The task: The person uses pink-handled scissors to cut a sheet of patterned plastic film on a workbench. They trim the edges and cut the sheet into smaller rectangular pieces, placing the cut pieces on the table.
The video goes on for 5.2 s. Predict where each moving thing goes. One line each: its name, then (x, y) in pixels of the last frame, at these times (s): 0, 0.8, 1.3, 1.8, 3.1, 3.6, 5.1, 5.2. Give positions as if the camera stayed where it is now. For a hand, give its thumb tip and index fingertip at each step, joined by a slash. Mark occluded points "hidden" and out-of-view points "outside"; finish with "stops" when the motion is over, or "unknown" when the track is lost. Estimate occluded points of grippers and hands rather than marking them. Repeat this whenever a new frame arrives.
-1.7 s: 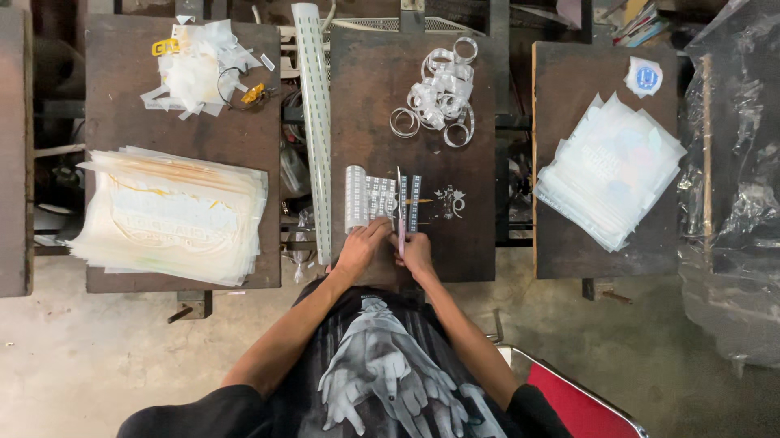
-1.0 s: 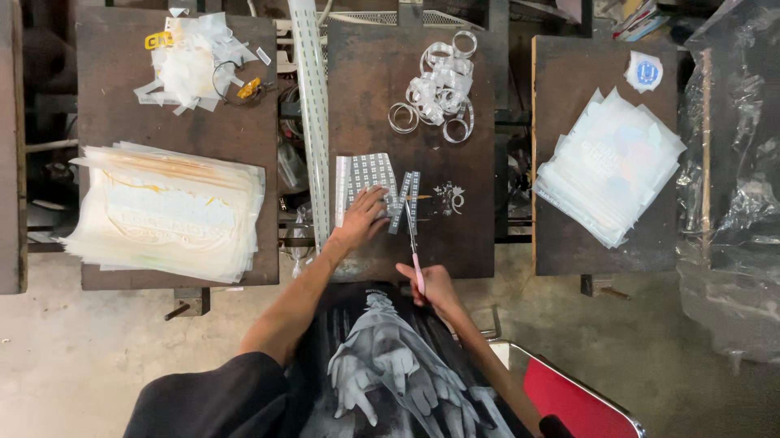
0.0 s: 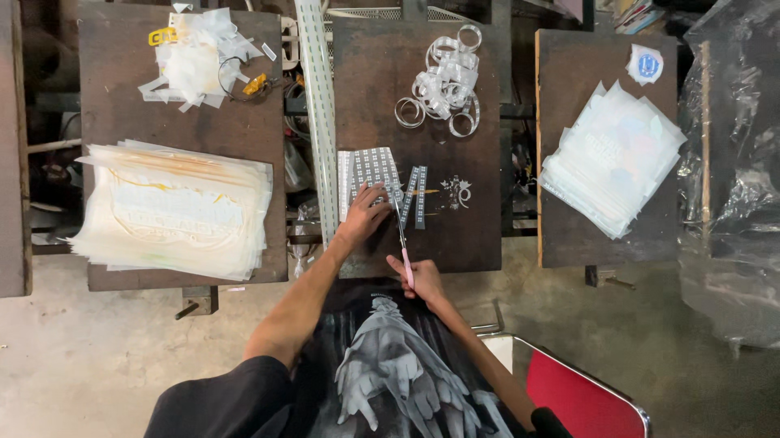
pink-handled scissors: (405, 251) (402, 246) (399, 243) (398, 242) (398, 230) (397, 228) (400, 221) (400, 221)
right hand: (385, 259)/(401, 282) (386, 259)/(400, 280) (381, 256)/(396, 277) (380, 251)/(394, 272) (379, 240)/(393, 261) (377, 236)/(392, 257) (381, 235)/(393, 250) (381, 236)/(394, 250)

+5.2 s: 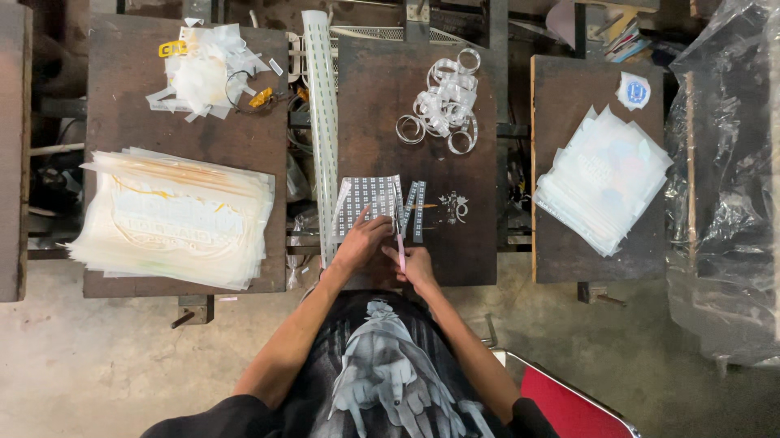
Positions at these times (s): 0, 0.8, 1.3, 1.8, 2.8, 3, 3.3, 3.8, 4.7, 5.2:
pink-handled scissors: (400, 235) (400, 229) (401, 225) (423, 218) (404, 272) (423, 271) (420, 263) (438, 231) (428, 195) (443, 216)
patterned plastic film sheet: (369, 206) (369, 209) (367, 207) (382, 201) (352, 193) (354, 194) (362, 196) (371, 190) (378, 197) (377, 198)
narrow patterned film strip: hidden hidden (400, 206) (421, 206) (419, 206) (419, 206) (419, 206) (419, 206) (420, 184) (430, 198)
left hand: (395, 231)/(392, 231) (395, 236)/(393, 234) (390, 228)/(389, 222) (401, 218)/(401, 209) (375, 227)/(378, 206) (377, 229)/(379, 208) (391, 231)/(387, 207) (389, 222)/(386, 210) (383, 232)/(394, 216) (385, 237)/(397, 218)
right hand: (381, 249)/(393, 263) (386, 243)/(394, 255) (389, 242)/(395, 250) (406, 232)/(414, 251) (393, 281)/(409, 307) (405, 272)/(414, 302) (398, 274)/(414, 306) (410, 246)/(430, 258) (421, 217)/(436, 215) (420, 230)/(443, 232)

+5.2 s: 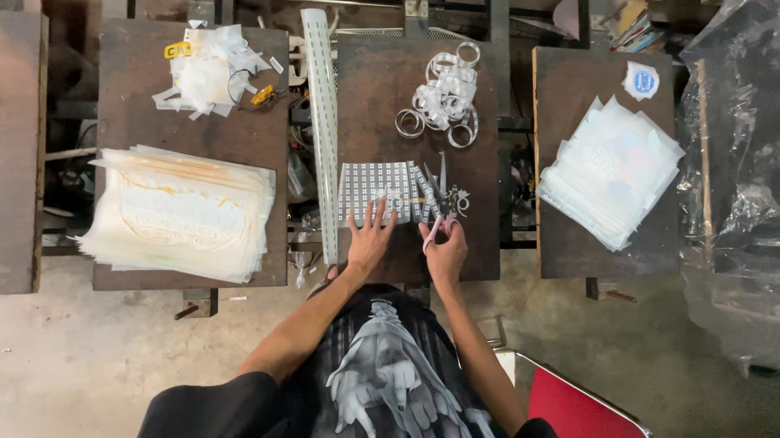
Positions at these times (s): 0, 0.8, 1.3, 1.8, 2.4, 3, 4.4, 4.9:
pink-handled scissors: (441, 209) (409, 266) (405, 263) (404, 261) (405, 261) (408, 261) (406, 251) (407, 250)
right hand: (418, 224)/(441, 225) (391, 280)/(405, 302) (386, 275)/(401, 299) (383, 272)/(401, 295) (387, 273)/(401, 295) (388, 274)/(402, 296) (386, 259)/(400, 284) (387, 261)/(399, 281)

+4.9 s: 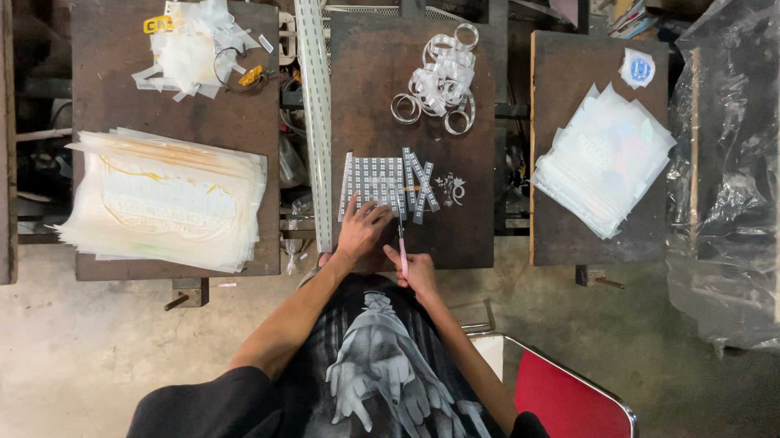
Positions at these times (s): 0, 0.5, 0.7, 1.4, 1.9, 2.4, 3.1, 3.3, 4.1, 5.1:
pink-handled scissors: (402, 238) (400, 234) (400, 234) (399, 229) (398, 225) (397, 222) (396, 216) (397, 213) (405, 229) (392, 252)
left hand: (387, 218)/(395, 213) (386, 221)/(392, 216) (385, 222)/(392, 216) (386, 222)/(392, 218) (388, 227)/(392, 221) (384, 224)/(392, 218) (384, 223)/(391, 219) (384, 225)/(391, 222) (383, 210)/(386, 203) (383, 212)/(382, 204)
right hand: (382, 250)/(395, 270) (381, 242)/(394, 265) (381, 243)/(394, 266) (385, 243)/(391, 257) (384, 239)/(389, 252) (382, 238)/(388, 253) (384, 231)/(389, 244) (387, 231)/(389, 241) (388, 248)/(401, 264) (370, 267)/(388, 295)

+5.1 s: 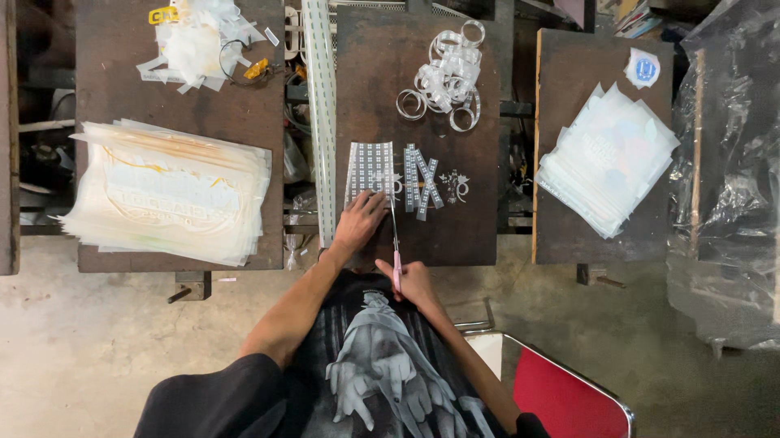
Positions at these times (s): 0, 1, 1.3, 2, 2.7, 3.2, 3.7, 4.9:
pink-handled scissors: (396, 248) (396, 246) (397, 246) (397, 245) (397, 245) (394, 242) (394, 237) (394, 228)
right hand: (374, 264)/(391, 291) (377, 253)/(390, 277) (377, 257)/(391, 278) (378, 255)/(392, 277) (375, 256)/(389, 276) (374, 252)/(388, 272) (373, 248)/(387, 269) (374, 240)/(387, 261)

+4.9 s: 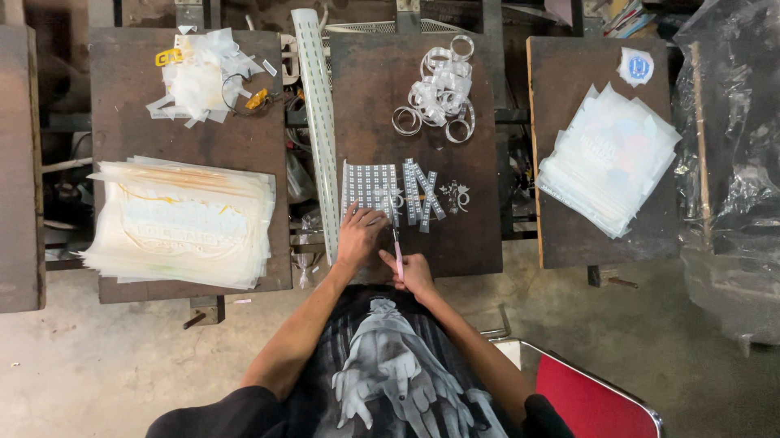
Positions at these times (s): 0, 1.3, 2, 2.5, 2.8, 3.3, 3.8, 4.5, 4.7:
pink-handled scissors: (397, 241) (396, 227) (397, 224) (395, 223) (396, 222) (398, 219) (412, 220) (397, 260) (397, 259)
left hand: (384, 222)/(388, 222) (384, 224)/(389, 224) (386, 223)/(391, 221) (388, 226)/(393, 224) (387, 226)/(393, 224) (388, 227)/(393, 224) (388, 218)/(391, 213) (383, 220)/(386, 204) (381, 221)/(384, 203)
right hand: (378, 254)/(392, 274) (380, 237)/(391, 254) (383, 240)/(392, 252) (384, 243)/(388, 251) (385, 241)/(388, 249) (388, 237)/(392, 246) (398, 236)/(408, 249) (380, 281)/(397, 301) (378, 276)/(397, 299)

